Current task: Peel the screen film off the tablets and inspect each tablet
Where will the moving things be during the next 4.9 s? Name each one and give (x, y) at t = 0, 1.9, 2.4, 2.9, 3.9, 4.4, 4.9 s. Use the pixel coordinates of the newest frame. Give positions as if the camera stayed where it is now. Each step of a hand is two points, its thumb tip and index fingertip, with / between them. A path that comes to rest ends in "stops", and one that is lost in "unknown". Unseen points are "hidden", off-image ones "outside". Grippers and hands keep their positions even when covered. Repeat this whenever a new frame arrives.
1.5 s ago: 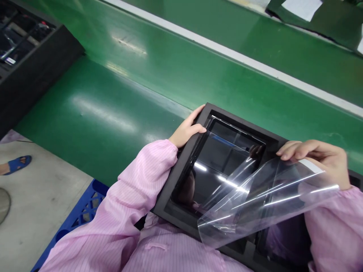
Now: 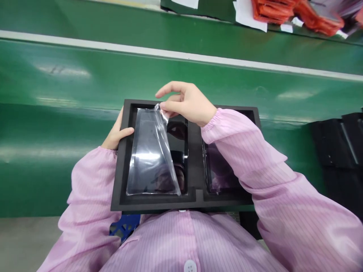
black foam tray: (193, 156) (193, 168) (191, 163) (189, 160) (203, 166) (210, 159) (200, 159)
clear screen film: (152, 155) (146, 168) (165, 155) stops
clear screen film: (220, 168) (220, 168) (220, 168) (220, 168) (220, 168) (241, 159) (224, 151)
left hand: (136, 127)/(128, 102) (136, 140)/(121, 107) (159, 170)/(171, 152) (209, 193)/(228, 187) (210, 193)/(226, 179) (228, 196)/(220, 195) (212, 193)/(207, 192)
right hand: (160, 106)/(157, 98) (210, 173)/(191, 156) (241, 120)/(237, 117) (247, 119)/(238, 116) (250, 130)/(242, 126) (275, 118)/(264, 115) (266, 123)/(256, 125)

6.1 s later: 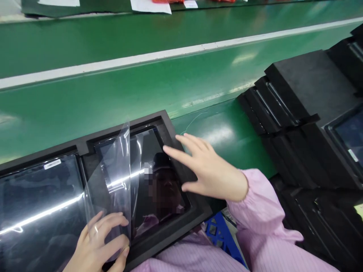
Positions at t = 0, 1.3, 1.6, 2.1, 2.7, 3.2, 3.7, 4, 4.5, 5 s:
black foam tray: (94, 204) (93, 216) (97, 214) (92, 212) (91, 209) (95, 204) (98, 202) (104, 209) (104, 213) (91, 223)
black tablet: (143, 185) (143, 185) (143, 185) (143, 185) (143, 185) (143, 185) (143, 185) (143, 185) (143, 185) (151, 179)
clear screen film: (111, 189) (150, 182) (148, 184) (171, 179) (172, 179) (174, 186) (173, 184) (157, 204) (103, 248) (144, 187)
left hand: (121, 247)/(122, 247) (116, 242)/(128, 220) (67, 222)/(62, 201) (68, 220)/(61, 198) (68, 220)/(63, 197) (69, 221)/(63, 198) (67, 221)/(64, 198) (71, 221)/(64, 199) (91, 220)/(75, 200) (129, 217)/(123, 193)
right hand: (183, 181)/(163, 146) (150, 133)/(148, 135) (149, 137)/(154, 140) (168, 137)/(174, 140) (166, 136)/(178, 140) (176, 146)/(190, 155) (170, 143)/(186, 151) (175, 161)/(191, 166) (152, 201)/(132, 196) (162, 209)/(157, 184)

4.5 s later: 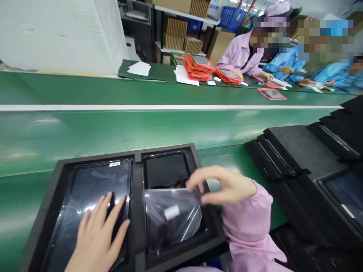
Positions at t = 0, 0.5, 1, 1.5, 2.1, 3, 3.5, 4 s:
black foam tray: (137, 215) (137, 216) (133, 236) stops
black tablet: (94, 215) (94, 215) (94, 215) (98, 222) (104, 231) (93, 214) (124, 193) (111, 221)
black tablet: (172, 200) (173, 197) (179, 197) (95, 235) (99, 216) (85, 209) (113, 197) (100, 225)
clear screen film: (173, 218) (173, 198) (181, 199) (90, 241) (97, 219) (80, 219) (102, 204) (77, 237)
left hand: (121, 221)/(123, 197) (155, 225)/(151, 203) (156, 241)/(165, 205) (45, 265)/(74, 223) (63, 237)/(68, 212) (0, 239)/(45, 201) (105, 167)/(133, 167) unknown
right hand: (198, 198)/(188, 192) (180, 227)/(180, 200) (192, 208)/(195, 182) (113, 250)/(132, 224) (122, 216)/(135, 209) (97, 215)/(111, 188) (64, 223)/(88, 169) (79, 243)/(108, 174)

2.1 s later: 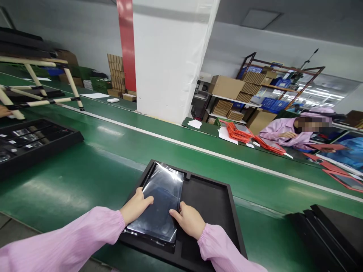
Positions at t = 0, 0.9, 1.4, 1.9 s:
black tablet: (156, 215) (173, 191) (184, 191) (188, 195)
black tablet: (159, 202) (173, 185) (178, 190) (183, 195)
clear screen film: (159, 202) (174, 188) (176, 189) (180, 191)
left hand: (151, 198)/(146, 190) (163, 176)/(160, 174) (177, 172)/(187, 181) unknown
right hand: (171, 210)/(176, 213) (186, 187)/(185, 182) (183, 180)/(184, 167) (188, 189)/(189, 174)

